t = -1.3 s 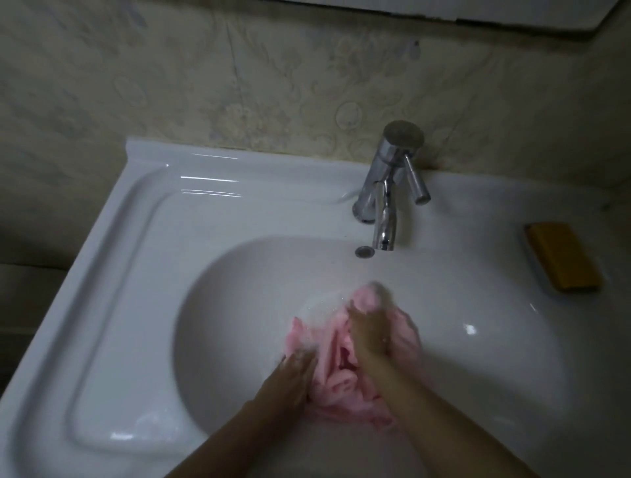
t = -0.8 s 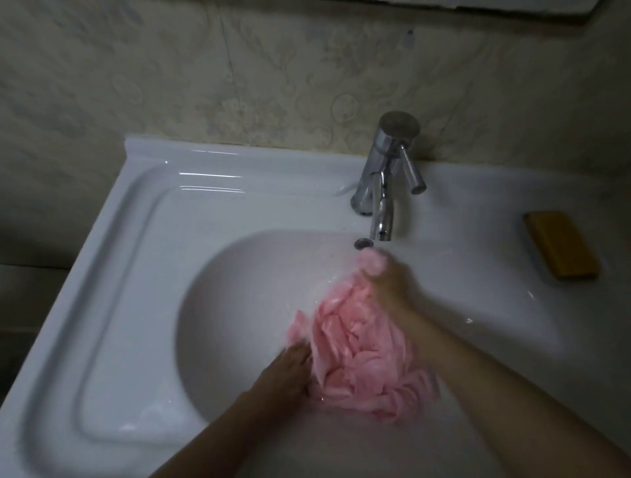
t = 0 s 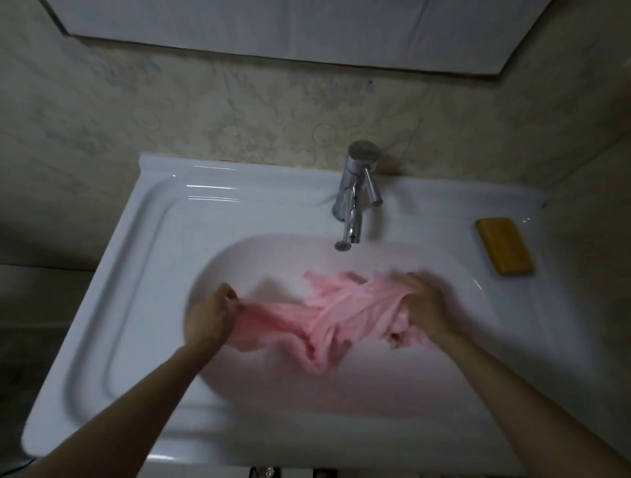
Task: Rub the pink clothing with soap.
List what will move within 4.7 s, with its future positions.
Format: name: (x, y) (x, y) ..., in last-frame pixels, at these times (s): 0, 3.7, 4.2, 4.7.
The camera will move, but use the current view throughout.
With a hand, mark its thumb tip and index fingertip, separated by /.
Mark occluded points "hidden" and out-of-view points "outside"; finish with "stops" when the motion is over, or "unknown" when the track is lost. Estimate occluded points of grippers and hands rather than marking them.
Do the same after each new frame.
pink clothing: (325, 317) (323, 344) (327, 334) (340, 340)
left hand: (236, 305)/(231, 300) (309, 358)/(316, 336) (313, 353)/(305, 322) (318, 348)/(300, 325)
right hand: (405, 298)/(396, 281) (310, 312)/(323, 310) (326, 311)/(327, 309) (385, 335)/(378, 318)

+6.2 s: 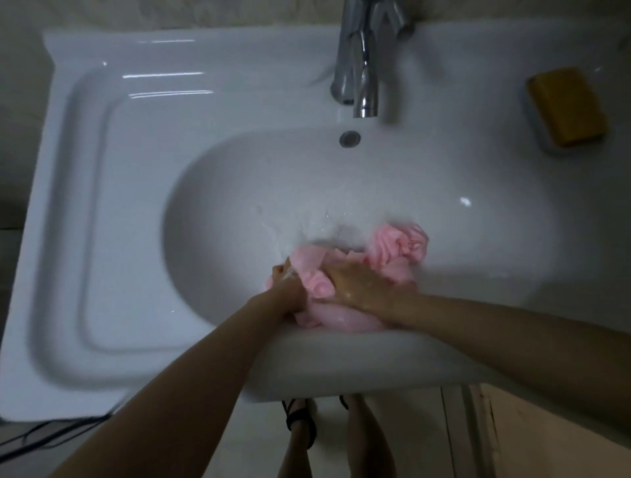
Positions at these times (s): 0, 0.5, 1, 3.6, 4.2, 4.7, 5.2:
pink clothing: hidden hidden (348, 261) (337, 254) (366, 252) (349, 275) (364, 264)

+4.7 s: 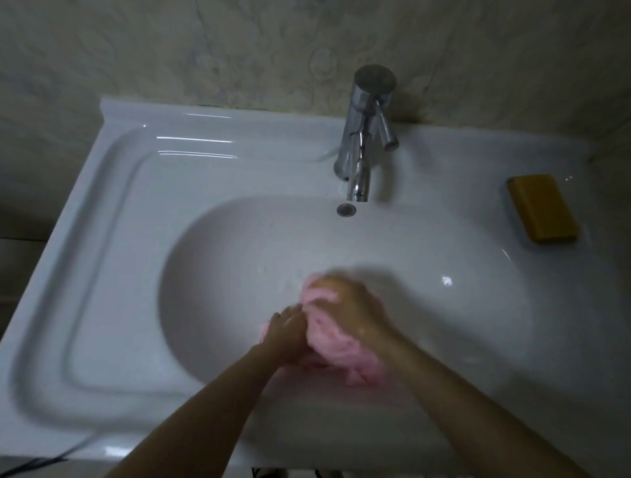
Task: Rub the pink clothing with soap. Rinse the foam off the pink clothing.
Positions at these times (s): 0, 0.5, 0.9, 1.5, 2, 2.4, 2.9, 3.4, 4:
pink clothing: (333, 335) (349, 326) (350, 329) (346, 319) (342, 305) (326, 327) (340, 326) (348, 324) (346, 315)
left hand: (323, 343)/(308, 307) (316, 342)/(312, 317) (313, 337)/(313, 312) (320, 336)/(309, 298) (319, 310)/(311, 301) (318, 352)/(303, 331) (316, 348)/(314, 320) (325, 355)/(321, 333) (317, 354)/(322, 320)
right hand: (316, 299)/(315, 291) (285, 326)/(300, 344) (302, 322)/(308, 327) (304, 292)/(322, 302) (366, 303)/(382, 320) (308, 288)/(310, 283) (302, 323)/(307, 328) (321, 303)/(325, 305) (337, 280)/(341, 287)

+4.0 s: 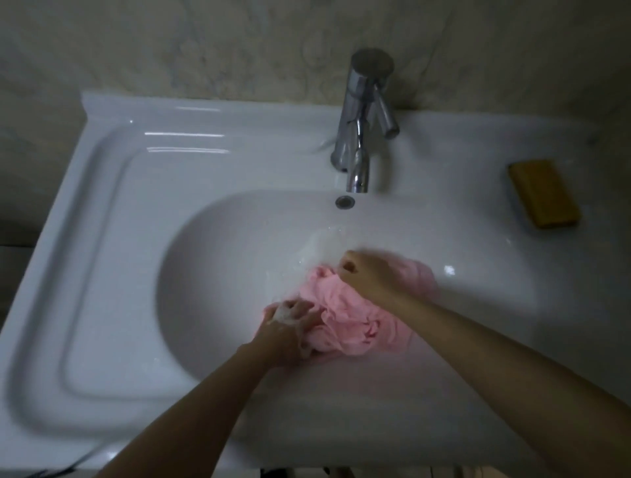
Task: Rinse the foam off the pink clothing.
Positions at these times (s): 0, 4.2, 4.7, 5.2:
pink clothing: (350, 307) (355, 316) (340, 300) (289, 318)
left hand: (322, 349)/(325, 314) (367, 279)/(343, 269) (317, 341)/(301, 279) (284, 313)/(293, 274)
right hand: (339, 272)/(344, 278) (335, 267)/(352, 235) (340, 286)/(346, 282) (307, 295)/(296, 305)

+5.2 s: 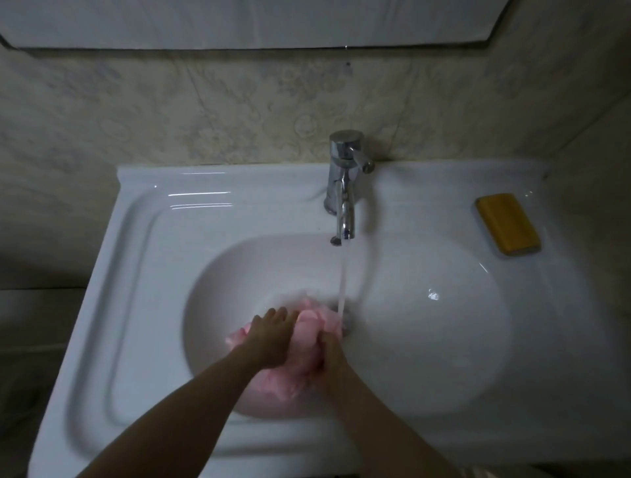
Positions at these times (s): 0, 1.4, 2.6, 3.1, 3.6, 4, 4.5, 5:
pink clothing: (296, 350) (281, 368) (285, 370) (286, 371) (286, 371) (286, 370) (285, 371) (295, 370)
left hand: (291, 345)/(298, 310) (278, 373)/(286, 333) (294, 386)/(286, 334) (294, 386)/(285, 336) (296, 384)/(285, 334) (296, 386)/(285, 335) (297, 384)/(283, 336) (292, 374)/(278, 348)
right hand: (310, 328)/(302, 337) (292, 346)/(290, 342) (291, 391)/(300, 339) (294, 391)/(301, 339) (294, 391)/(301, 339) (294, 391)/(301, 340) (291, 393)/(298, 339) (302, 371)/(346, 328)

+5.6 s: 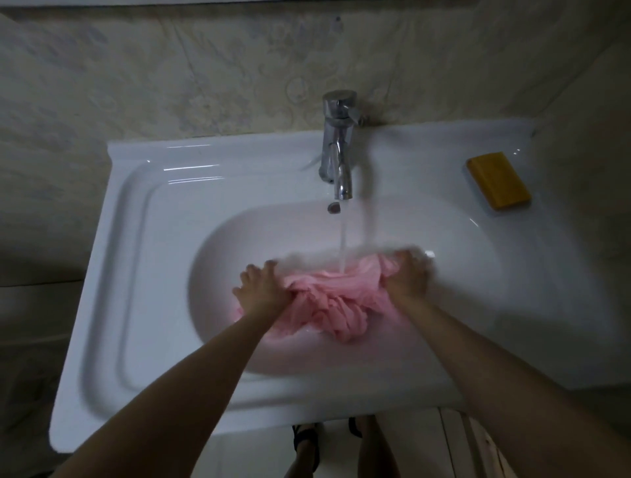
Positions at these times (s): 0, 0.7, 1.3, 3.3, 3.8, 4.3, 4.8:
pink clothing: (330, 298) (331, 296) (347, 306) (386, 273) (350, 287) (352, 299) (343, 290)
left hand: (299, 285)/(274, 262) (323, 339)/(315, 290) (326, 287)/(311, 296) (397, 295)/(376, 244) (355, 297)/(350, 278) (352, 300)/(348, 293) (321, 284)/(320, 270)
right hand: (379, 272)/(393, 259) (345, 300)/(347, 294) (364, 284)/(376, 292) unknown

